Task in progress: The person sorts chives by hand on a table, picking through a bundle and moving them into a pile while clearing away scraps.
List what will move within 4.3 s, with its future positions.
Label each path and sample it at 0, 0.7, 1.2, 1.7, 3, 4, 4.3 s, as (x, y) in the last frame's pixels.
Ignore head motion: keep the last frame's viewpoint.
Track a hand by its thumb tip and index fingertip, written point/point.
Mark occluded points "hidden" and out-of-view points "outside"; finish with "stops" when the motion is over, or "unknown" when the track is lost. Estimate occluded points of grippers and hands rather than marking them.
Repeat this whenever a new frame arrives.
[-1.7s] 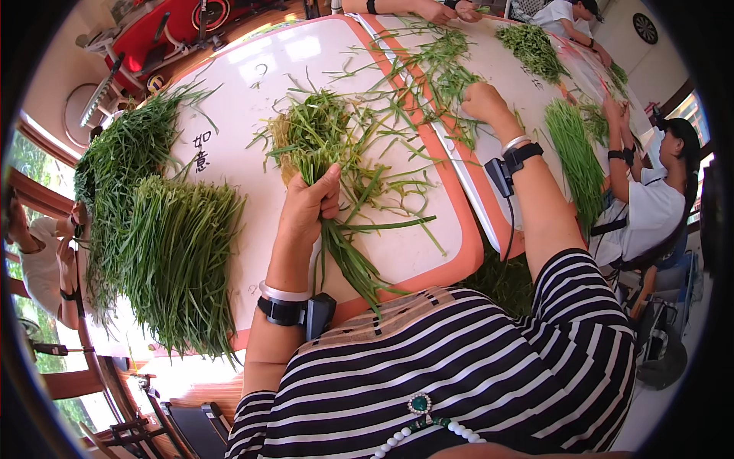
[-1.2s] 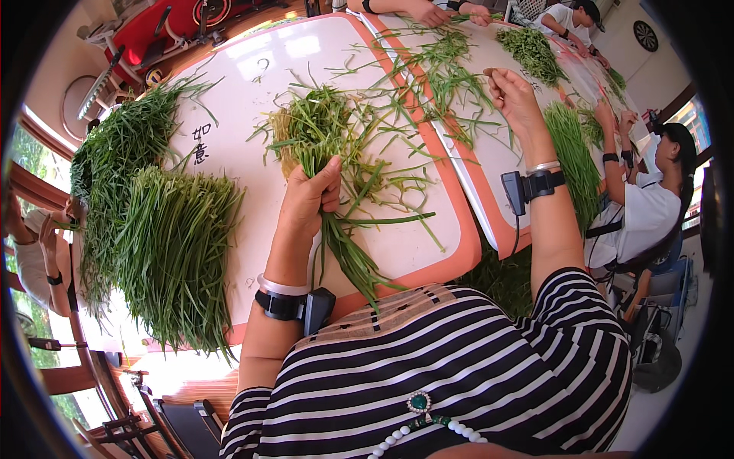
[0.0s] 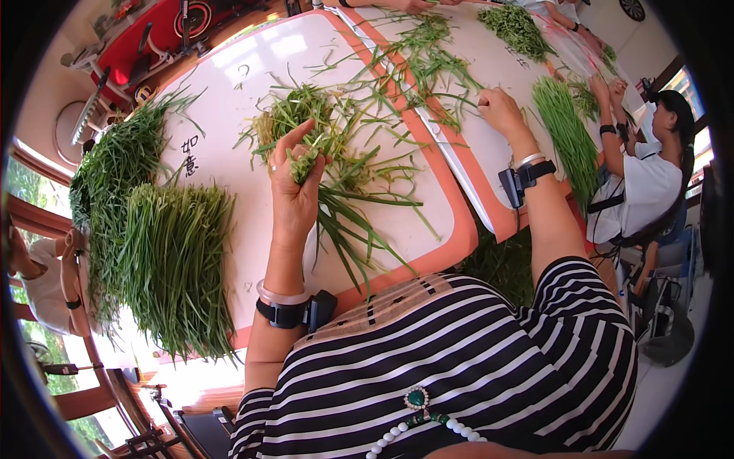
bundle of green chives: (321, 195) (320, 194) (308, 197) (310, 195) (288, 188) (312, 211) (312, 201)
left hand: (322, 155)/(321, 145) (322, 157)/(324, 154) (284, 156)/(296, 176) (304, 149)/(312, 160) (235, 152)/(247, 138) (289, 145)/(303, 157) (274, 149)/(293, 146)
right hand: (482, 102)/(483, 99) (337, 148)/(339, 142) (484, 83)/(485, 82) (462, 60)/(460, 63) (326, 167)/(320, 164) (375, 97)/(358, 87) (323, 204)/(318, 206)

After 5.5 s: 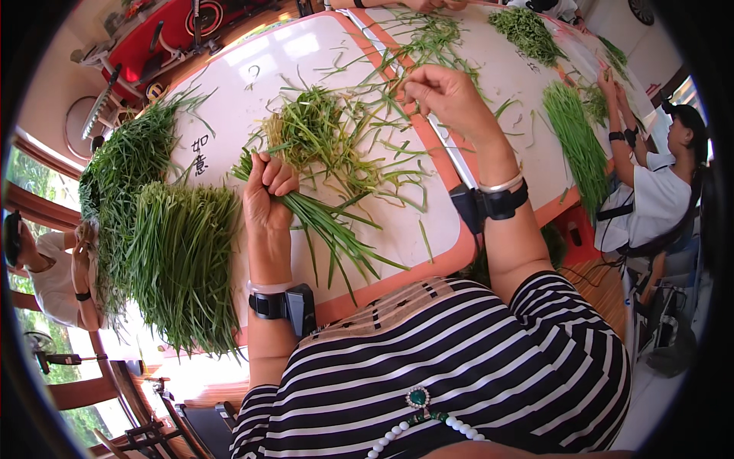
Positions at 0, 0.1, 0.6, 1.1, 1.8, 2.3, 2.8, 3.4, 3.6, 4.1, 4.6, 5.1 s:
bundle of green chives: (303, 207) (307, 206) (308, 207) (325, 206) (303, 197) (300, 208) (310, 209) (313, 209) (313, 212) (319, 211) (328, 203) (323, 201)
left hand: (250, 153)/(261, 158) (253, 151)/(264, 157) (265, 150)/(278, 157) (293, 149)/(311, 144) (256, 153)/(274, 142) (246, 153)/(259, 148) (259, 150)/(273, 152) (264, 149)/(278, 154) (270, 150)/(282, 154) (288, 148)/(300, 153) (302, 144)/(313, 153) (281, 145)/(298, 137)
right hand: (409, 87)/(408, 92) (445, 77)/(449, 81) (453, 75)/(456, 79) (329, 181)/(331, 178) (342, 211)/(345, 206) (346, 208)/(349, 204) (455, 86)/(451, 80) (455, 83)/(452, 79) (458, 75)/(455, 70) (449, 93)/(449, 87) (401, 79)/(396, 76) (323, 190)/(323, 190)

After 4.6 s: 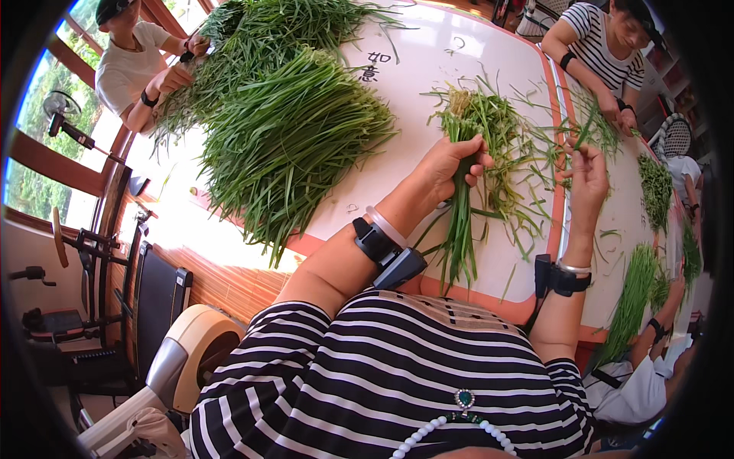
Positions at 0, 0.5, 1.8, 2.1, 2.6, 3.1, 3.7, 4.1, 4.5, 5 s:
left hand: (479, 132)/(481, 146) (463, 119)/(478, 124) (470, 131)/(475, 143) (488, 147)/(487, 158) (495, 154)/(504, 164) (486, 157)/(488, 158) (478, 146)/(482, 152) (481, 150)/(481, 154) (481, 147)/(480, 156) (489, 147)/(489, 158)
right hand: (577, 152)/(575, 146) (479, 182)/(479, 181) (594, 210)/(595, 204) (573, 193)/(573, 175) (534, 177)/(537, 173) (497, 189)/(501, 187) (580, 197)/(582, 185) (582, 211)/(584, 204) (596, 197)/(600, 202) (592, 168)/(593, 161)

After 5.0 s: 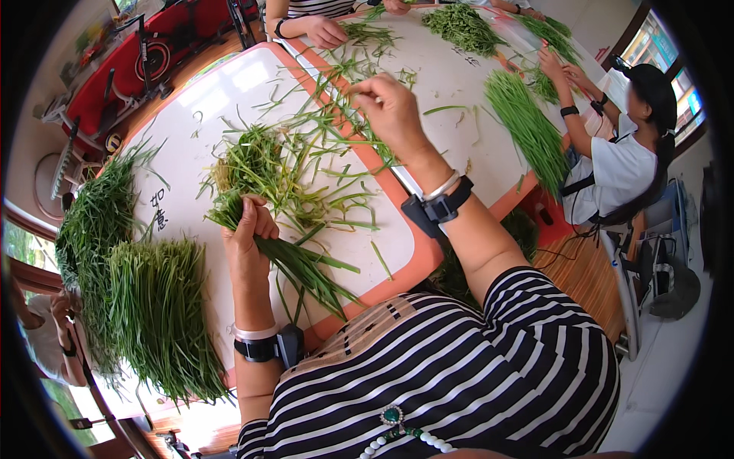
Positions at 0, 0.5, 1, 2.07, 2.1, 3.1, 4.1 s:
bundle of green chives: (279, 250) (280, 245) (270, 253) (268, 250) (268, 250) (271, 248) (259, 316)
left hand: (251, 200)/(263, 204) (253, 204)/(259, 196) (220, 200)/(231, 203) unknown
right hand: (359, 97)/(354, 92) (255, 190)/(255, 184) (403, 115)/(404, 109) (383, 111)/(389, 113) (382, 109)/(388, 110) (286, 187)/(282, 182) (279, 254)/(250, 241)

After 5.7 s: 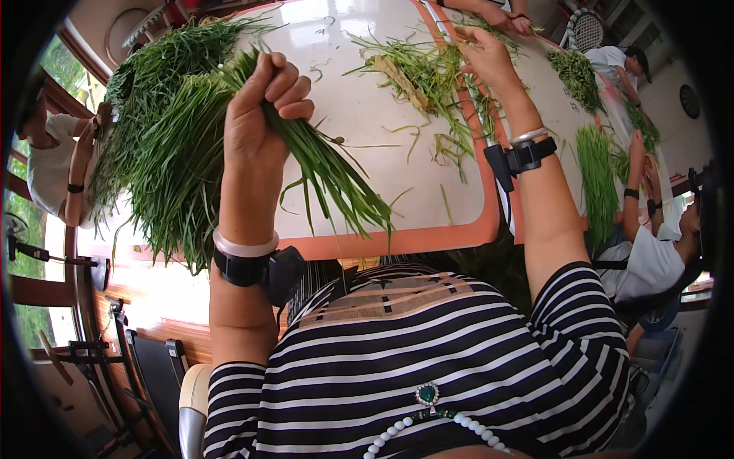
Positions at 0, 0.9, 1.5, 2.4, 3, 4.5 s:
bundle of green chives: (300, 140) (338, 157) (338, 155) (340, 151) (342, 155) (335, 139)
pile of yellow-green chive scraps: (427, 83) (415, 79) (409, 74) (399, 83) (399, 83) (415, 81)
left hand: (257, 55)/(274, 65) (325, 91)/(334, 102) (333, 92)/(338, 105) (335, 89)/(342, 104) (338, 91)/(348, 98) (307, 83)/(320, 87)
right hand: (457, 41)/(453, 32) (438, 66)/(431, 56) (401, 85)/(395, 65) (367, 53)/(369, 51) (373, 60)/(365, 49) (406, 76)/(408, 71)

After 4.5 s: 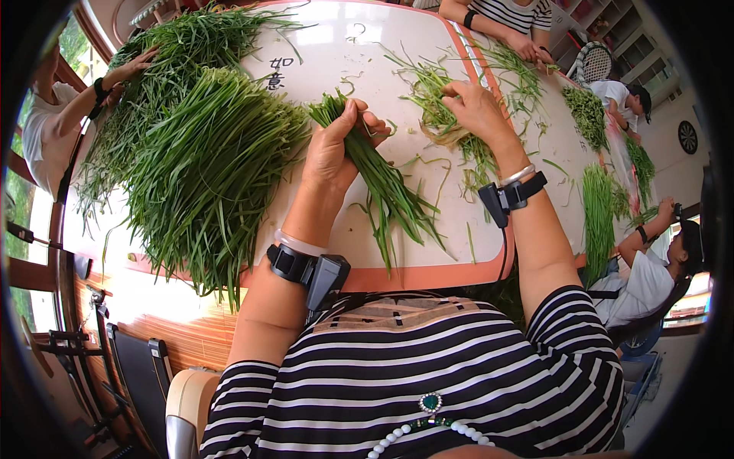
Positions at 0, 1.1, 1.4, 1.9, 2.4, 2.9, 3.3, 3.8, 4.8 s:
bundle of green chives: (372, 166) (371, 174) (371, 175) (372, 176) (372, 178) (369, 176) (294, 196) (144, 89) (145, 122)
pile of yellow-green chive scraps: (450, 112) (449, 125) (454, 126) (454, 126) (462, 129) stops
left hand: (349, 101)/(361, 107) (363, 104)/(372, 112) (365, 104)/(375, 114) (366, 106)/(374, 117) (367, 103)/(375, 115) (351, 101)/(362, 116) (288, 80)/(285, 114) (189, 72)/(144, 71) (240, 151)/(190, 88)
right hand: (441, 105)/(441, 99) (440, 106)/(442, 101) (420, 106)/(424, 101) (470, 66)/(466, 69) (428, 117)/(426, 102) (391, 138)/(383, 136) (389, 141)/(382, 140) stops

